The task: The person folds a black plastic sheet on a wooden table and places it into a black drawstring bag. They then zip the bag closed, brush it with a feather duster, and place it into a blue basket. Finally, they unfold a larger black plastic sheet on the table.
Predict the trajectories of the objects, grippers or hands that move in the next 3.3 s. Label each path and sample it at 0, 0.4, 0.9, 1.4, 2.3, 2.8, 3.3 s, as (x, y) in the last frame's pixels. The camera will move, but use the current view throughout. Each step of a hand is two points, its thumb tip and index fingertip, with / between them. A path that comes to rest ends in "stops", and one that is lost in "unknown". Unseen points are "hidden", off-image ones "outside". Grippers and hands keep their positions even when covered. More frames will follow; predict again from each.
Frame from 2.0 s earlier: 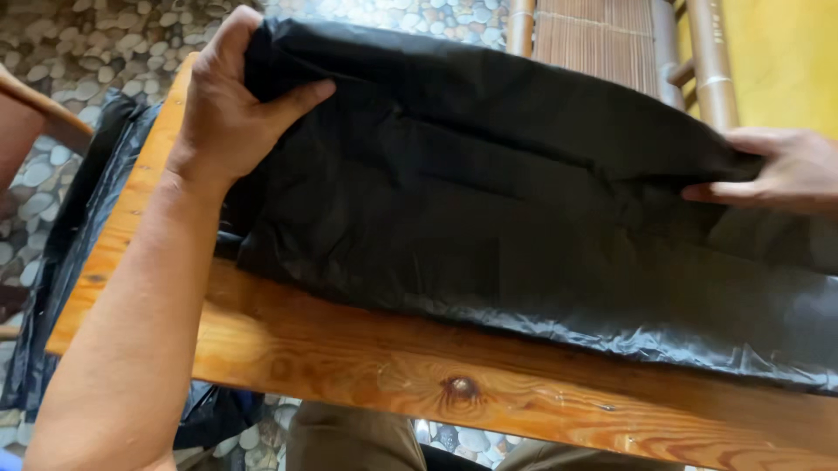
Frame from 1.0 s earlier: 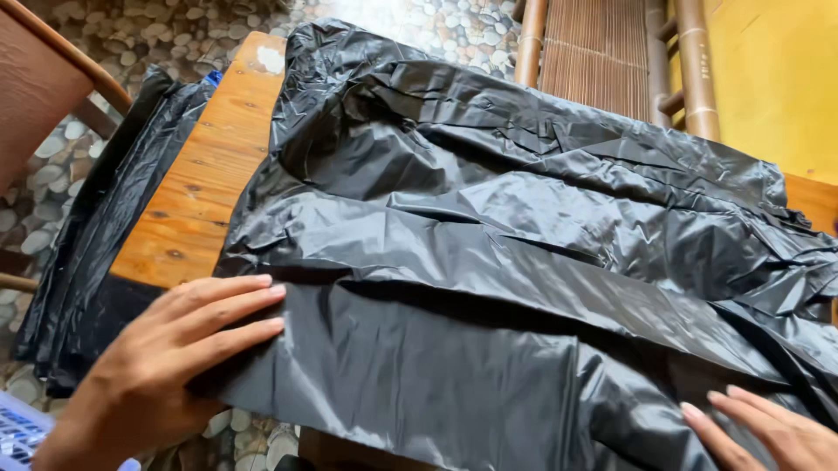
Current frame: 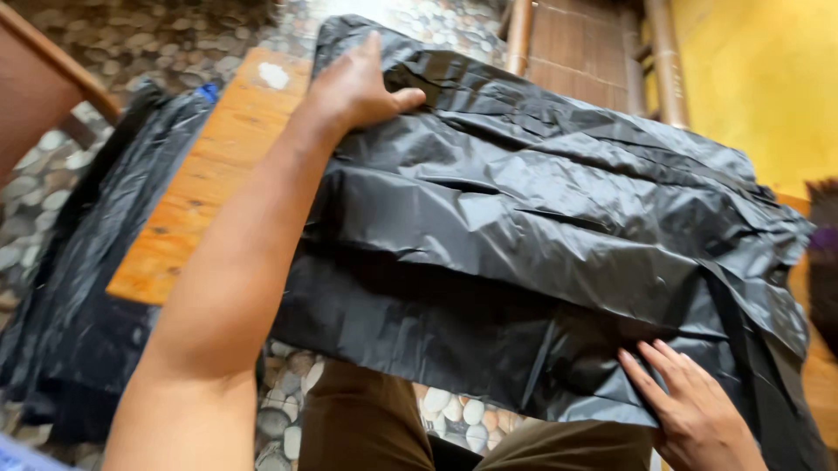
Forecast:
black plastic sheet: (537, 242) (515, 235) (493, 238) (532, 232) (511, 239) (498, 231) (481, 248)
left hand: (419, 100)/(372, 46) (422, 83)/(409, 71) (355, 314)/(390, 302) (337, 274)/(348, 216) (318, 193)/(295, 153) (356, 195)/(351, 168) (536, 208)/(505, 177)
right hand: (662, 417)/(624, 358) (669, 421)/(618, 354) (644, 423)/(631, 393) (707, 451)/(676, 409) (644, 297)/(645, 242) (625, 279)/(622, 248) (617, 184)/(614, 129)

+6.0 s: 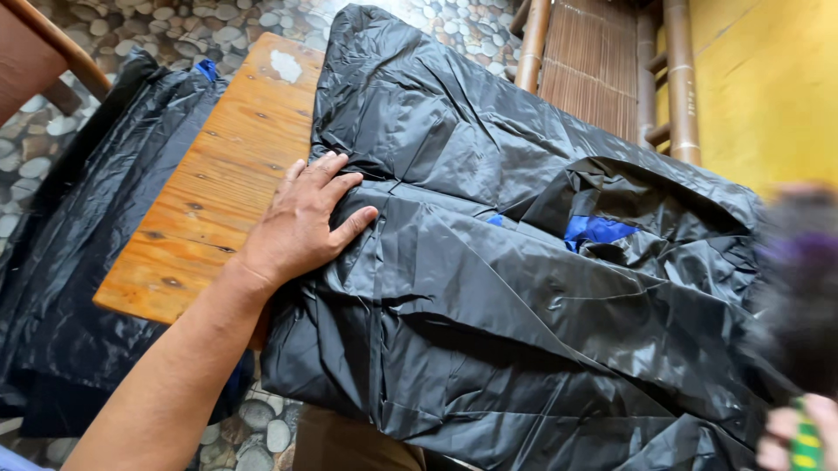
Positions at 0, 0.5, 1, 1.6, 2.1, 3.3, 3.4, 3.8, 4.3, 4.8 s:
black plastic sheet: (517, 262) (548, 267) (515, 271) (519, 271) (531, 284) (537, 267) (542, 263) (529, 266) (519, 256) (540, 268)
feather duster with green handle: (799, 314) (514, 250) (709, 293) outside outside stops
left hand: (373, 216)/(360, 178) (374, 221)/(362, 184) (371, 223)/(360, 180) (368, 219)/(357, 180) (360, 213)/(355, 180) (302, 164)/(311, 181) (329, 174)/(324, 188) (340, 162)/(310, 174) (240, 241)/(297, 210) (303, 262)/(363, 257)
right hand: (781, 392)/(789, 393) (574, 339)/(563, 293) (686, 376)/(687, 338) outside outside/(629, 423) (754, 161)/(767, 183) (736, 136)/(750, 147) (636, 234)/(652, 187) (604, 244)/(598, 208) (603, 243)/(596, 207)

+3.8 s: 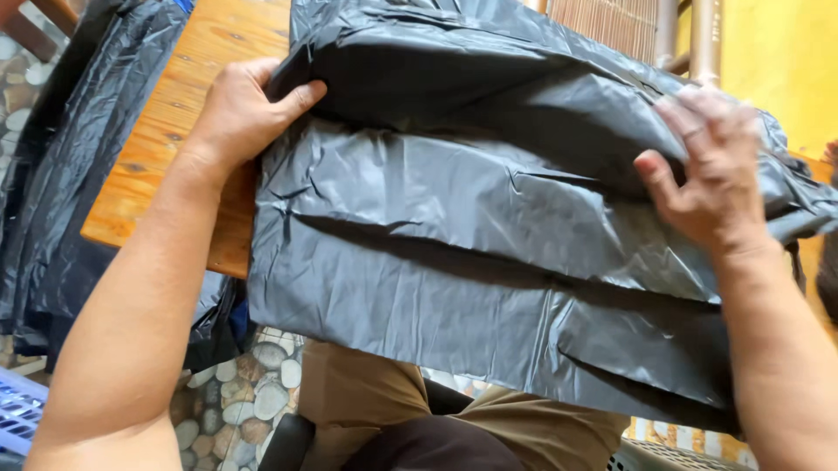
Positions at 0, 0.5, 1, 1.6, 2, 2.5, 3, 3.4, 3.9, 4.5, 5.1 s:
black plastic sheet: (524, 196) (517, 192) (535, 199) (508, 196) (478, 200) (512, 201) (513, 203) (516, 202) (523, 209) (491, 226) (498, 156)
left hand: (320, 89)/(290, 104) (217, 172)/(270, 132) (284, 192)/(346, 186) (289, 194)/(326, 199) (251, 203)/(284, 189) (265, 211)/(312, 208) (241, 216)/(202, 155) (147, 309)/(256, 263) (314, 306)/(329, 296) (278, 316)/(285, 258) (303, 258)/(228, 212)
right hand: (639, 159)/(659, 106) (605, 176)/(601, 138) (604, 175)/(598, 137) (671, 213)/(674, 163) (701, 346)/(735, 257) (666, 376)/(675, 285) (647, 411)/(622, 368) (640, 413)/(622, 367) (647, 399)/(630, 334) (696, 418)/(671, 346) (800, 296)/(764, 287)

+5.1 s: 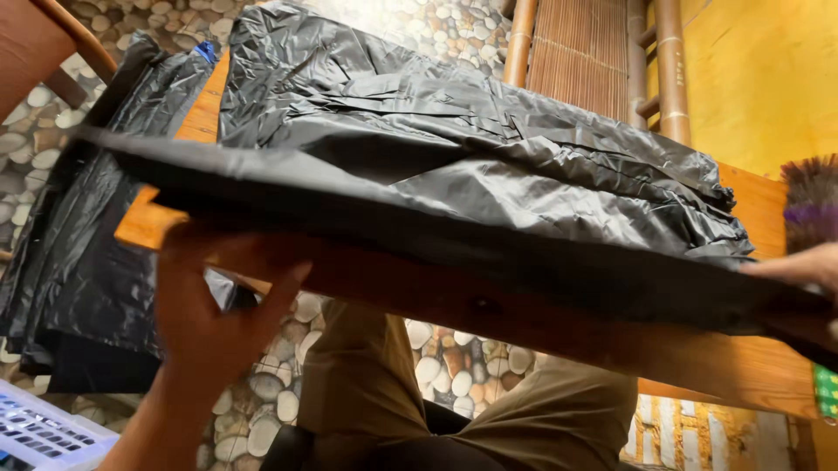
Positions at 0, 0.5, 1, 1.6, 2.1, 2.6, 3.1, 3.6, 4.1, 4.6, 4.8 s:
black plastic sheet: (471, 190) (521, 166) (496, 167) (496, 190) (499, 198) (509, 183) (488, 193) (484, 195) (482, 200) stops
left hand: (305, 274)/(244, 233) (302, 118)/(301, 113) (316, 97)/(287, 87) (334, 105)/(291, 121) (354, 96)/(301, 67) (342, 88)/(330, 56) (353, 95)/(335, 97) (340, 106)/(325, 100) (341, 105)/(323, 103) (342, 114)/(344, 59) (339, 99)/(378, 76)
right hand: (747, 312)/(717, 305) (731, 169)/(744, 178) (752, 150)/(816, 126) (701, 194)/(722, 207) (712, 201)/(740, 202) (526, 154)/(551, 60) (479, 161)/(496, 134) (482, 156)/(493, 125) (473, 127)/(479, 105) (477, 119)/(483, 113) (474, 123)/(487, 119)

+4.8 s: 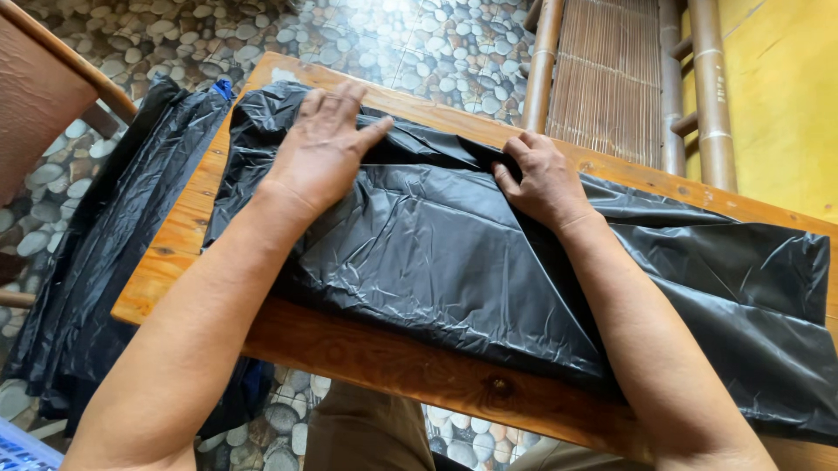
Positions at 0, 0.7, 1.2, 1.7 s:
left hand: (348, 150)/(390, 123) (432, 187)/(414, 141) (430, 188)/(412, 135) (427, 173)/(399, 127)
right hand: (494, 167)/(507, 163) (542, 166)/(549, 152) (648, 236)/(663, 205) (692, 238)/(702, 212)

